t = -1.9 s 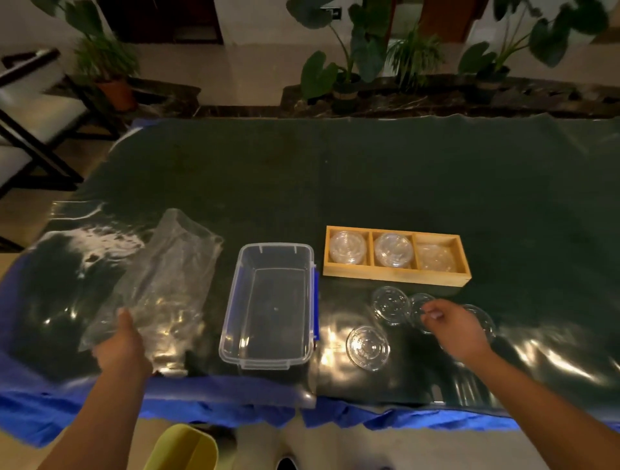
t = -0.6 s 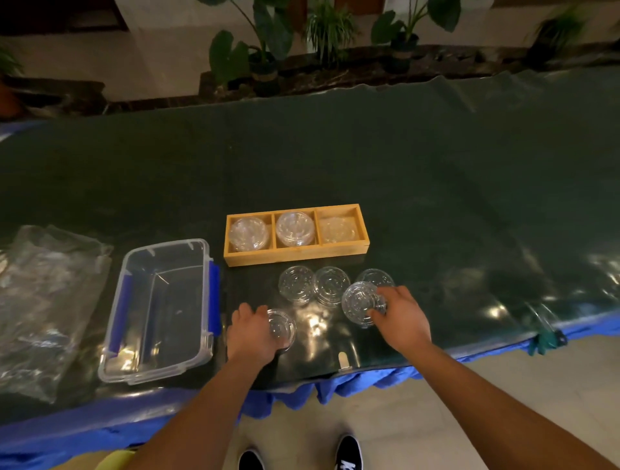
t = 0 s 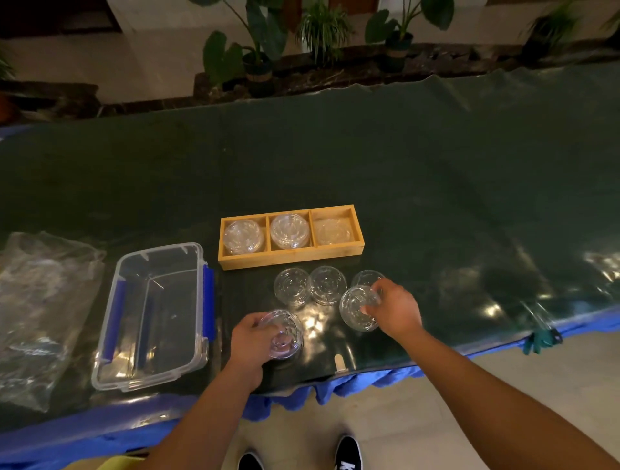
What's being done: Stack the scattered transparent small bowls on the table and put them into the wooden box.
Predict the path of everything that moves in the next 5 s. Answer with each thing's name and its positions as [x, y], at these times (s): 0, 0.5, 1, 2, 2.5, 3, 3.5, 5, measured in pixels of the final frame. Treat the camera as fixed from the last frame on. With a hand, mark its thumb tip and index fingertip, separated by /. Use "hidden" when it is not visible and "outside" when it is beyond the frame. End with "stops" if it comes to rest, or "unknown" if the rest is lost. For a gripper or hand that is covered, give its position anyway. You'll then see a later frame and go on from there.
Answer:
small transparent bowl: [280, 333] [278, 342] [287, 341] [263, 347] [257, 353] [257, 350] [253, 350] hidden
small transparent bowl: [360, 307] [373, 284] [378, 290] [319, 290] [303, 301] [300, 290] [294, 294] [329, 270]
left hand: [281, 329]/[275, 319] [279, 335]/[273, 328] [289, 334]/[282, 325] [263, 342]/[257, 331] [260, 346]/[253, 336] [258, 342]/[252, 333] [253, 343]/[247, 334] [292, 320]/[276, 281]
right hand: [365, 307]/[372, 292] [377, 282]/[385, 276] [381, 291]/[392, 285] [323, 284]/[332, 270] [306, 297]/[313, 279] [300, 288]/[311, 271] [294, 291]/[307, 272] [340, 267]/[345, 258]

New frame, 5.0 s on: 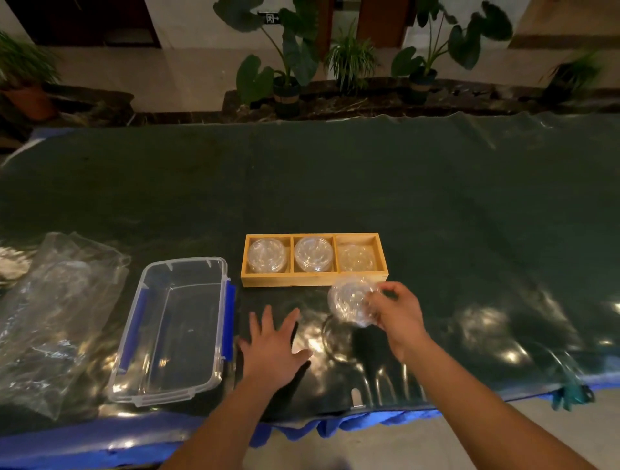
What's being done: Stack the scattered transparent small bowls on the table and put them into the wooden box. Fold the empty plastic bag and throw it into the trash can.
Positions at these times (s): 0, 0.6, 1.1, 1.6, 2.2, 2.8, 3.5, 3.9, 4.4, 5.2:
small transparent bowl: [353, 300] [360, 248] [354, 253] stops
clear plastic bag: [56, 318] [56, 318] [56, 318] [56, 318] [56, 318] [56, 318] [56, 318] [56, 318] [16, 333] [181, 249]
left hand: [311, 349]/[296, 306] [302, 359]/[292, 310] [302, 359]/[291, 312] [301, 360]/[291, 312] [284, 305]/[275, 275] [190, 275]/[172, 233] [8, 376]/outside [34, 392]/outside outside [11, 245]/[64, 247]
right hand: [366, 299]/[371, 290] [370, 238]/[373, 233] [365, 242]/[367, 237] [363, 248]/[366, 235] [352, 244]/[352, 226] [241, 234]/[241, 203] [72, 307]/[83, 283] [75, 285]/[80, 262] [44, 301]/[52, 281] [247, 180]/[262, 164]

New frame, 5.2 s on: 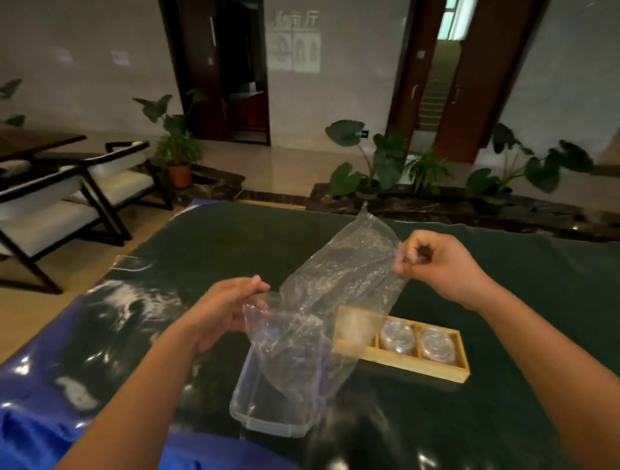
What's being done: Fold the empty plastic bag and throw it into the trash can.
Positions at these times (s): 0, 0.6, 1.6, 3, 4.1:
clear plastic bag: [325, 305] [370, 276] [320, 289] [366, 363] [360, 323]
left hand: [260, 281]/[268, 288] [322, 326]/[324, 315] [306, 336]/[303, 309] [300, 303]/[306, 307] [300, 317]/[314, 301]
right hand: [396, 270]/[414, 264] [462, 296]/[448, 285] [406, 358]/[400, 341] [424, 323]/[419, 304] [424, 330]/[419, 312]

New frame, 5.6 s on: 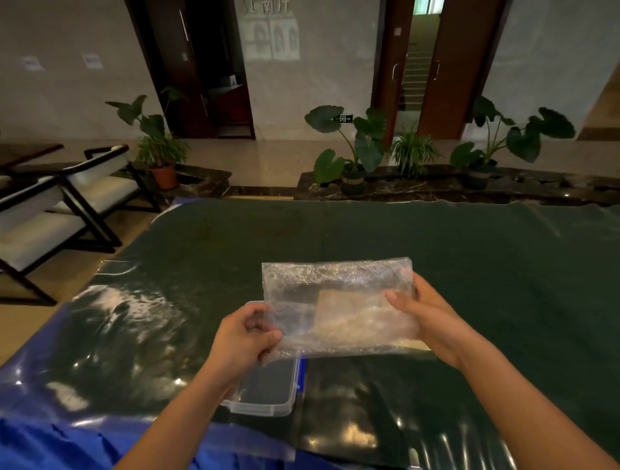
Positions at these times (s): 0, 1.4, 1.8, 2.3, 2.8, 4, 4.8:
clear plastic bag: [341, 308] [327, 333] [336, 352] [323, 327] [317, 316] [328, 331] [327, 344]
left hand: [279, 336]/[277, 310] [280, 319]/[289, 301] [284, 324]/[297, 301] [291, 333]/[280, 271] [295, 349]/[282, 310] [294, 327]/[305, 308] [306, 343]/[302, 304]
right hand: [380, 300]/[382, 277] [353, 324]/[350, 307] [364, 322]/[364, 318] [373, 287]/[360, 289] [341, 315]/[346, 295] [343, 328]/[341, 318] [371, 304]/[353, 300]

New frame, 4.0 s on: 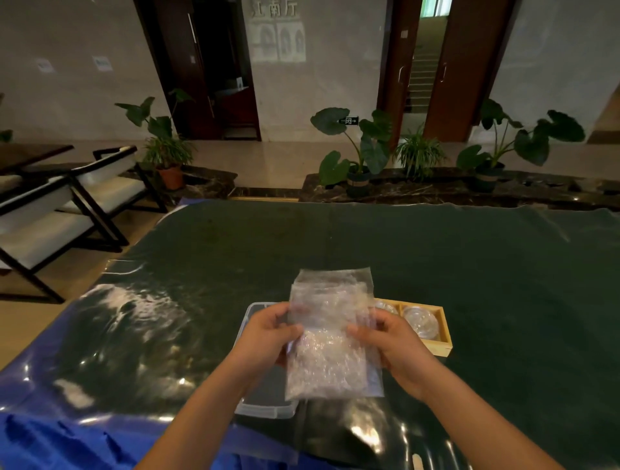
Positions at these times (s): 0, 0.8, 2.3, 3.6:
clear plastic bag: [332, 334] [331, 347] [45, 459] outside
left hand: [298, 330]/[309, 311] [310, 346]/[307, 307] outside outside
right hand: [347, 331]/[345, 321] [375, 308]/[358, 303] [83, 443]/[81, 442] [129, 446]/[103, 414]

